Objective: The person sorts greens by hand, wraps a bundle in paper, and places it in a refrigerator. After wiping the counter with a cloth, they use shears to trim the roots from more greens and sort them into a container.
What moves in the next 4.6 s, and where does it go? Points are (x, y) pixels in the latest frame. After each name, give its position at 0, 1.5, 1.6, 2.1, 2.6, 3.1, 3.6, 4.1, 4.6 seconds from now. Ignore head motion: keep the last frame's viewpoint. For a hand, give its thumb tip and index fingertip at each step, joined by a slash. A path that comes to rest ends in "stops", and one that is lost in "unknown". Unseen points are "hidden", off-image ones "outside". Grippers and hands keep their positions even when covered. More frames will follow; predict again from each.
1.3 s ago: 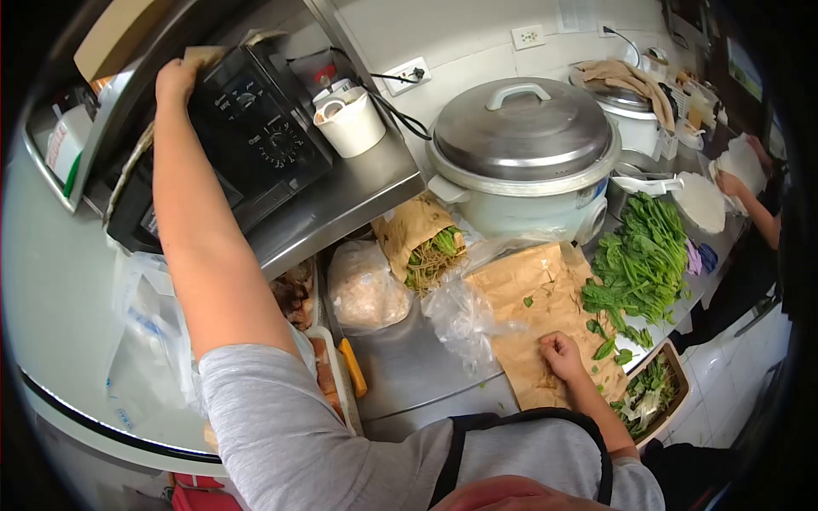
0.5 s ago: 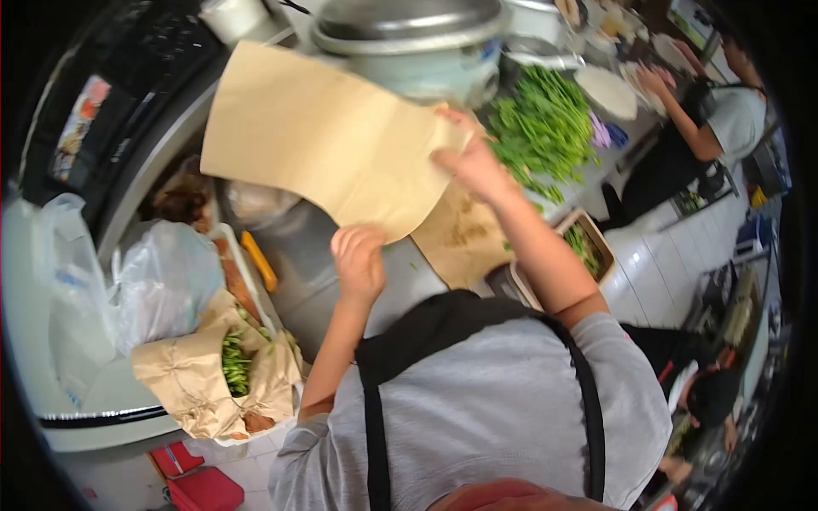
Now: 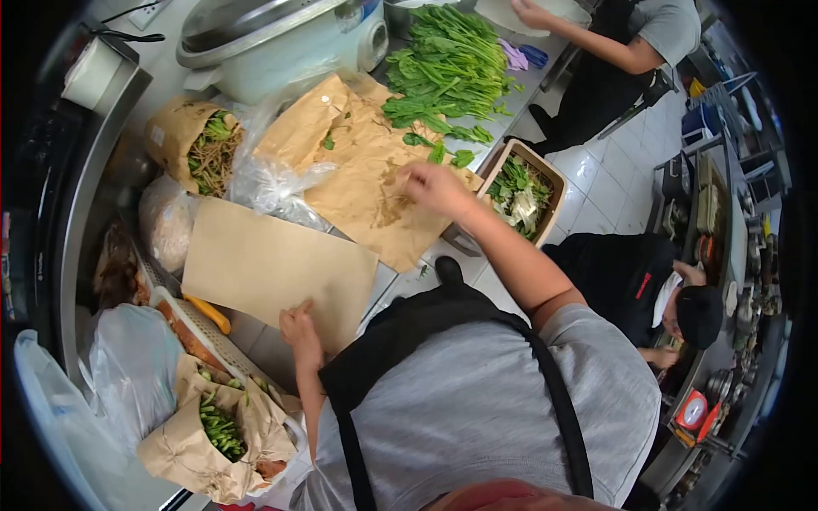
small sprig of greens: hidden (405, 73) (399, 73) (389, 101) (286, 294) (302, 309) (306, 294) stops
left hand: (311, 314)/(307, 306) (419, 97)/(418, 98) (409, 97)/(408, 97) (378, 110)/(387, 106) (303, 314)/(279, 318) (302, 332)/(273, 327) (259, 330)/(244, 342) (443, 94)/(445, 77) (442, 89)/(442, 79)
right hand: (408, 188)/(403, 175) (416, 97)/(410, 101) (416, 98)/(412, 102) (406, 132)/(407, 138) (318, 288)/(314, 275) (327, 293)/(319, 285) (372, 187)/(357, 161) (486, 61)/(487, 52) (491, 36)/(488, 30)

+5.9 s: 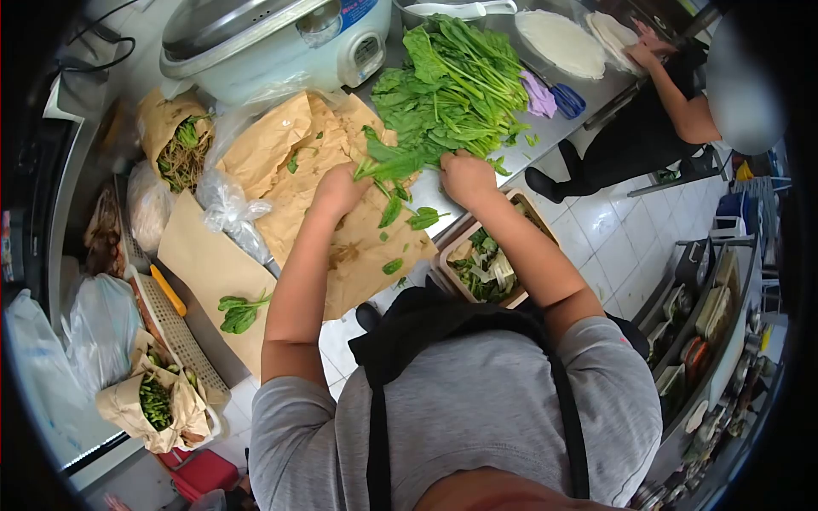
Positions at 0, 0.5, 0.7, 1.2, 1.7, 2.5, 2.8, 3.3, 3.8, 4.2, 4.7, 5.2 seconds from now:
small bunch of leafy greens: (383, 164) (354, 154) (347, 177) (364, 135) (421, 85) (441, 79) (420, 79) (431, 78) (351, 68) (264, 145) (207, 232) (154, 312)
left hand: (370, 182)/(359, 176) (350, 160)/(343, 151) (354, 150)/(352, 144) (358, 119)/(357, 109) (426, 83)/(420, 61) (439, 88)/(435, 72) (422, 80)/(416, 65) (418, 81)/(420, 68) (328, 29)/(335, 25) (239, 98)/(246, 95) (167, 212)/(175, 203) (121, 289)/(132, 277)
right hand: (448, 174)/(451, 167) (372, 136)/(374, 130) (357, 134)/(359, 128) (367, 103)/(366, 105) (454, 73)/(453, 64) (492, 93)/(496, 87) (487, 125)/(500, 115) (483, 72)/(484, 65) (374, 37)/(361, 24) (242, 101)/(241, 84) (184, 157)/(190, 146) (143, 273)/(132, 240)

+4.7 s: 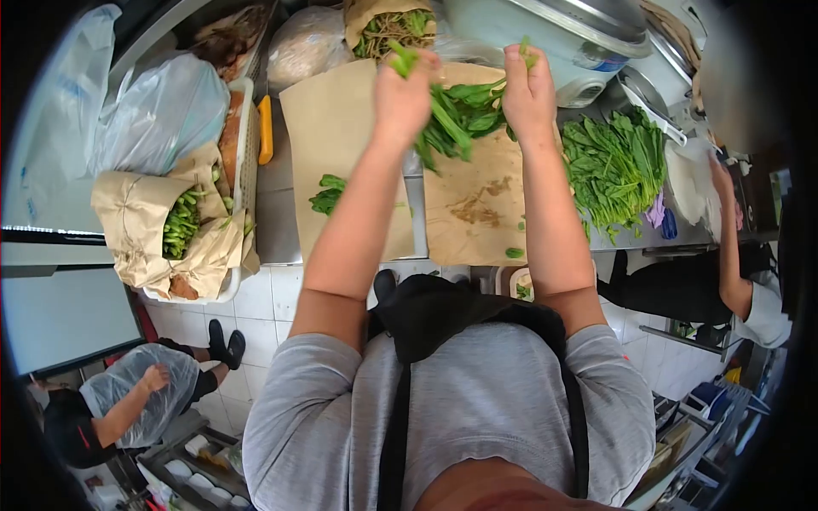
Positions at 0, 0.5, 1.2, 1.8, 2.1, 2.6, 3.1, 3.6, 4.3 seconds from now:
small bunch of leafy greens: (450, 109) (337, 122) (338, 205) (350, 203) (335, 198) stops
left hand: (424, 60)/(435, 62) (304, 70)/(322, 72) (397, 211)/(387, 186) (366, 219)/(359, 187) (366, 200)/(337, 167) (627, 173)/(647, 169) (613, 192)/(632, 174) (611, 198)/(629, 182) (602, 193)/(617, 179)
right hand: (512, 48)/(510, 45) (381, 77)/(366, 44) (376, 153)/(371, 147) (395, 210)/(392, 186) (597, 209)/(604, 200) (653, 204)/(659, 195) (631, 197)/(636, 186) (654, 190)/(651, 187) (639, 194)/(632, 189)

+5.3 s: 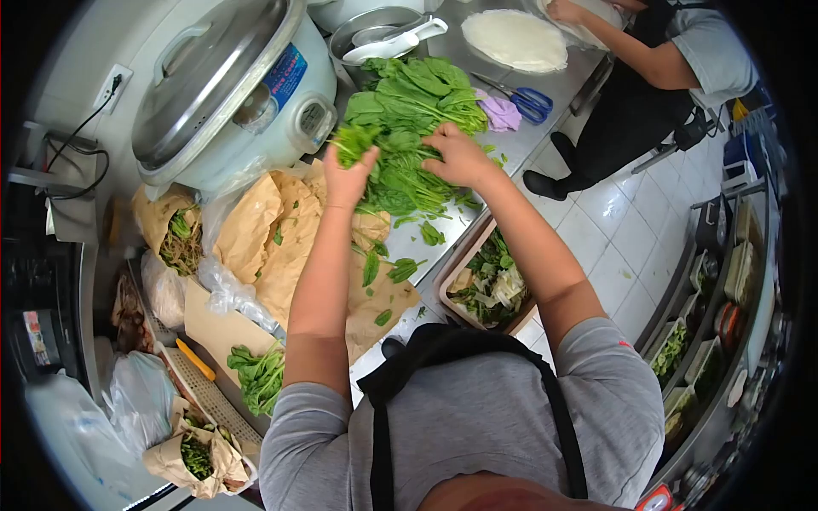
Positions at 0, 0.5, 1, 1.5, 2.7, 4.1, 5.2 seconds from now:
thick handful of leafy greens: (371, 147) (196, 270) (235, 376) (295, 332) (286, 291) (283, 311) (295, 317)
left hand: (376, 148)/(360, 136) (158, 261)/(166, 242) (197, 347)/(212, 338) (247, 293)/(271, 279) (230, 282)/(243, 261) (235, 285)/(257, 270) (272, 290)/(273, 267)
right hand: (426, 165)/(425, 142) (430, 162)/(427, 137) (252, 371)/(237, 369) (297, 309)/(295, 302) (521, 248)/(518, 240) (463, 287)/(460, 275) (285, 287)/(283, 277)

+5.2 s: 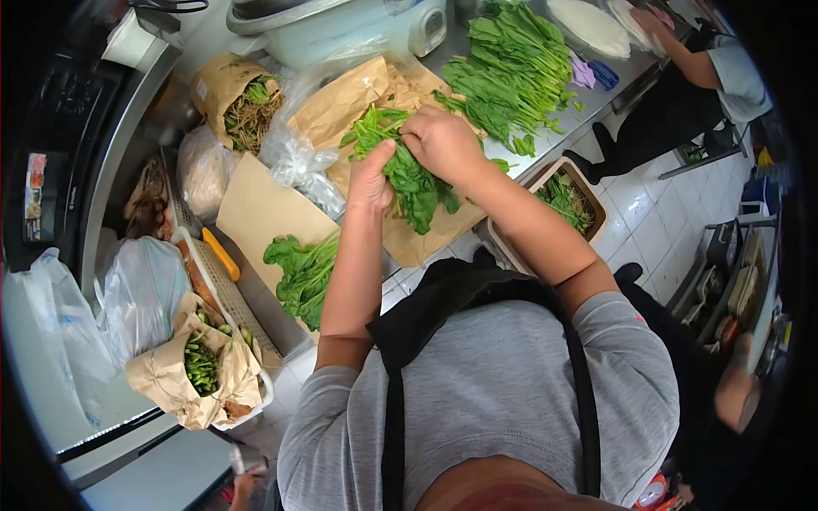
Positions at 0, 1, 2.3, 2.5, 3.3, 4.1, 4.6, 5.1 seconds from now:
thick handful of leafy greens: (406, 172) (381, 156) (315, 274) (310, 270) stops
green leaf with stem: (384, 117) (384, 117) (384, 117) (384, 117) (365, 134) (303, 263) hidden hidden
left hand: (389, 140)/(388, 123) (332, 126)/(344, 119) (327, 253)/(291, 228) (337, 249)/(299, 226) (251, 295)/(245, 282) (268, 277)/(271, 272) (285, 272)/(276, 273) (286, 252)/(236, 259)
right hand: (410, 135)/(408, 127) (577, 189)/(579, 171) (410, 135)/(411, 125) (413, 114)/(413, 108) (365, 131)/(359, 131) (286, 269)/(283, 267) (357, 218)/(349, 209) (509, 127)/(532, 92)

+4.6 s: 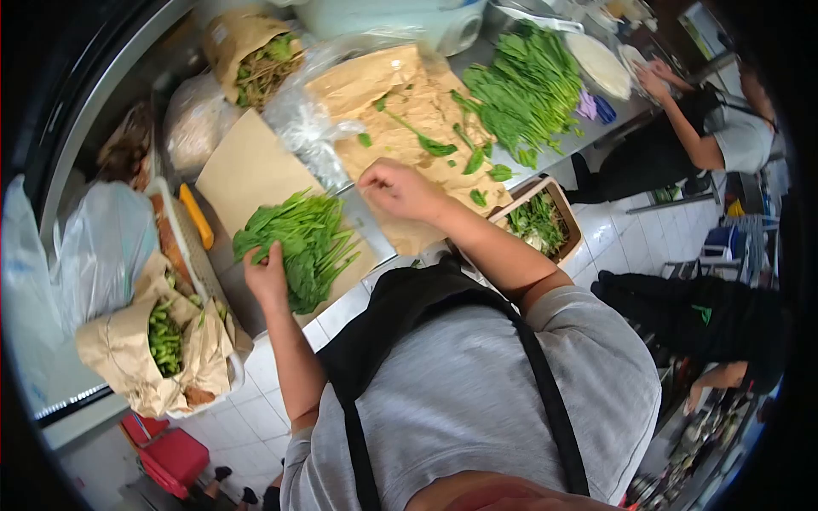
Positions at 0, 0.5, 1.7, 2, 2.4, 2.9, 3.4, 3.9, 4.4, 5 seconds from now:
large pile of leafy greens: (527, 89) (527, 89) (522, 89) (520, 92) (523, 87) (517, 96) (497, 95) (523, 48) (249, 244) (267, 252)
left hand: (272, 244)/(259, 244) (297, 213)/(238, 212) (528, 91)/(499, 113) (526, 85)/(505, 113) (527, 72)/(528, 97) (527, 88)/(525, 106) (523, 87)/(519, 99) (559, 51)/(549, 56) (273, 240)/(275, 219) (257, 274)/(256, 233)
right hand: (372, 193)/(365, 183) (519, 139)/(545, 111) (518, 77)/(538, 64) (525, 71)/(538, 66) (527, 103)/(528, 72) (553, 57)/(562, 62) (517, 64)/(522, 76) (561, 23)/(545, 7) (276, 265)/(202, 200) (301, 268)/(230, 217)

